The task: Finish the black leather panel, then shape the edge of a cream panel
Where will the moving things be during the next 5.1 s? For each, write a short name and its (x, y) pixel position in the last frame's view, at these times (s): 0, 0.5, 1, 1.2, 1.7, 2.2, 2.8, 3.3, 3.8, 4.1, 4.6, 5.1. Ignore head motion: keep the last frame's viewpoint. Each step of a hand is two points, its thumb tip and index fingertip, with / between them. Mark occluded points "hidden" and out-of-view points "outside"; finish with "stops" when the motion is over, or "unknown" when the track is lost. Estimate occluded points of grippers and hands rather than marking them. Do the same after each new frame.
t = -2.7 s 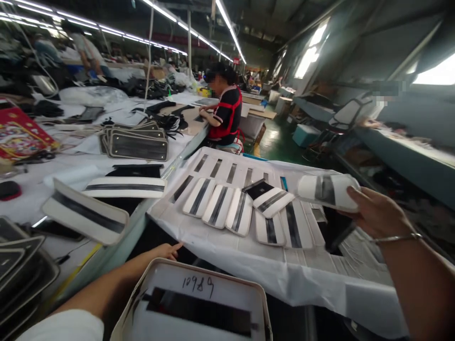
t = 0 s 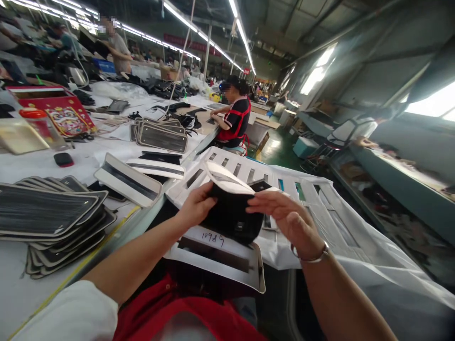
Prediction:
cream panel with dark stripe and black divider: (231, 192) (235, 204) (232, 187) (232, 185) (226, 203) (238, 189) (225, 239) (214, 254) (215, 251) (215, 251) (217, 250) (213, 250)
left hand: (222, 199)/(228, 187) (226, 208)/(228, 197) (216, 188)/(216, 180) (215, 191)/(213, 185) (207, 212)/(204, 207) (217, 201)/(214, 200) (170, 217)/(176, 206) (170, 222)/(175, 225) (177, 242)/(179, 224) (178, 242)/(181, 227) (178, 243)/(182, 230) (171, 241)/(171, 237)
right hand: (294, 208)/(260, 193) (251, 195)/(254, 211) (261, 186)/(262, 200) (263, 187)/(264, 200) (253, 197)/(257, 210) (267, 194)/(267, 207) (231, 219)/(241, 222) (214, 234)/(225, 237) (213, 230)/(223, 235) (211, 230)/(220, 234) (193, 256)/(182, 243) (175, 259)/(172, 238)

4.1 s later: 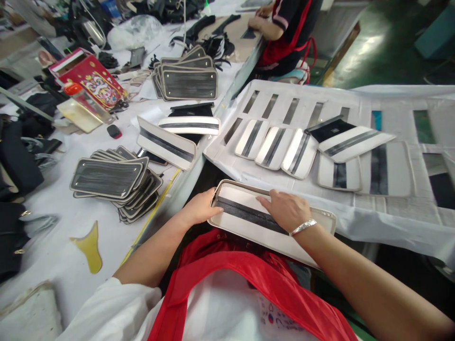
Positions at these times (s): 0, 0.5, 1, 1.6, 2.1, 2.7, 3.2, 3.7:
left hand: (222, 210)/(223, 193) (222, 210)/(224, 196) (215, 208)/(214, 203) (212, 198)/(209, 206) (209, 189)/(216, 205) (214, 200)/(209, 210) stops
right hand: (259, 197)/(272, 201) (240, 227)/(225, 213) (221, 226)/(215, 205) (223, 226)/(217, 205) (225, 227)/(218, 205) (225, 227)/(218, 205) (228, 227)/(221, 198) (226, 227)/(219, 200)

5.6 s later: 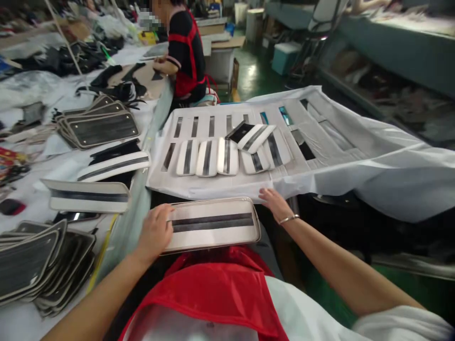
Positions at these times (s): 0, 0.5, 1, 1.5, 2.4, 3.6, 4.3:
cream panel with dark stripe and black divider: (210, 224) (206, 222) (205, 222) (205, 223) (200, 224) (200, 224) (204, 222)
black leather bag body with cream rim: (210, 230) (207, 228) (206, 228) (205, 228) (200, 229) (200, 228) (205, 229)
left hand: (173, 220)/(178, 210) (241, 235)/(243, 213) (244, 235)/(247, 215) (244, 237)/(247, 216) (241, 236)/(244, 216) (242, 235)/(244, 215) (240, 237)/(242, 218)

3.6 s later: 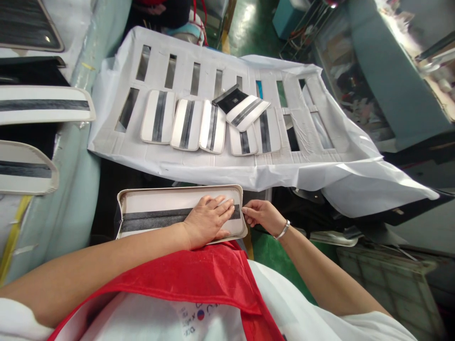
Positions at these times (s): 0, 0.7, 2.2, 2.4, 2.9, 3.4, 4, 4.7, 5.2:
cream panel with dark stripe and black divider: (181, 217) (187, 216) (188, 220) (187, 219) (187, 219) (190, 217) (192, 218) stops
black leather bag body with cream rim: (181, 223) (188, 224) (189, 230) (189, 229) (189, 228) (189, 227) stops
left hand: (231, 232)/(235, 209) (238, 246)/(239, 220) (179, 195)/(187, 190) (179, 194)/(185, 194) (177, 192)/(184, 194) (183, 204)/(184, 200) (209, 192)/(213, 191) (208, 191)/(215, 190) (210, 194)/(210, 195)
right hand: (239, 211)/(245, 214) (232, 210)/(245, 212) (199, 190)/(193, 190) (197, 193)/(192, 190) (196, 191)/(195, 192) (211, 194)/(202, 182) (232, 189)/(225, 188) (231, 188)/(226, 188) (228, 195)/(224, 194)

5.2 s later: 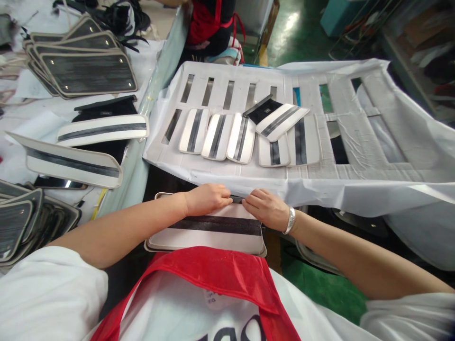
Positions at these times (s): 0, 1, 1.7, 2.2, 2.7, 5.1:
cream panel with dark stripe and black divider: (210, 225) (198, 224) (196, 223) (195, 229) (202, 228) (188, 228)
black leather bag body with cream rim: (208, 233) (198, 234) (196, 231) (196, 237) (202, 236) (190, 243)
left hand: (227, 203)/(228, 205) (163, 198)/(170, 195) (162, 200)/(173, 198) (162, 198)/(172, 198) (163, 200)/(168, 200) (184, 275)/(188, 254)
right hand: (246, 207)/(242, 205) (186, 200)/(181, 198) (186, 201)/(179, 196) (181, 200)/(177, 199) (187, 203)/(179, 199) (174, 226)/(169, 207)

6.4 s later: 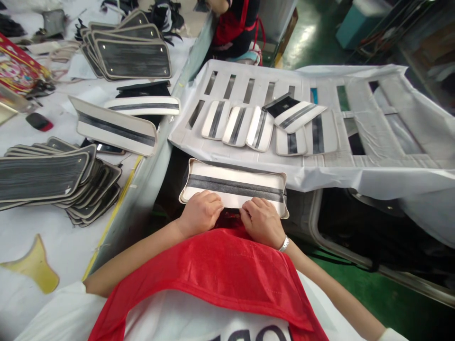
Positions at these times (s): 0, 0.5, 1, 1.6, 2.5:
left hand: (223, 208)/(219, 211) (222, 203)/(219, 207) (235, 218)/(237, 214) (236, 220)/(243, 211) (247, 220)/(256, 212)
right hand: (242, 209)/(245, 214) (241, 205)/(245, 210) (242, 203)/(245, 206) (262, 211)/(263, 215) (263, 210)/(263, 204)

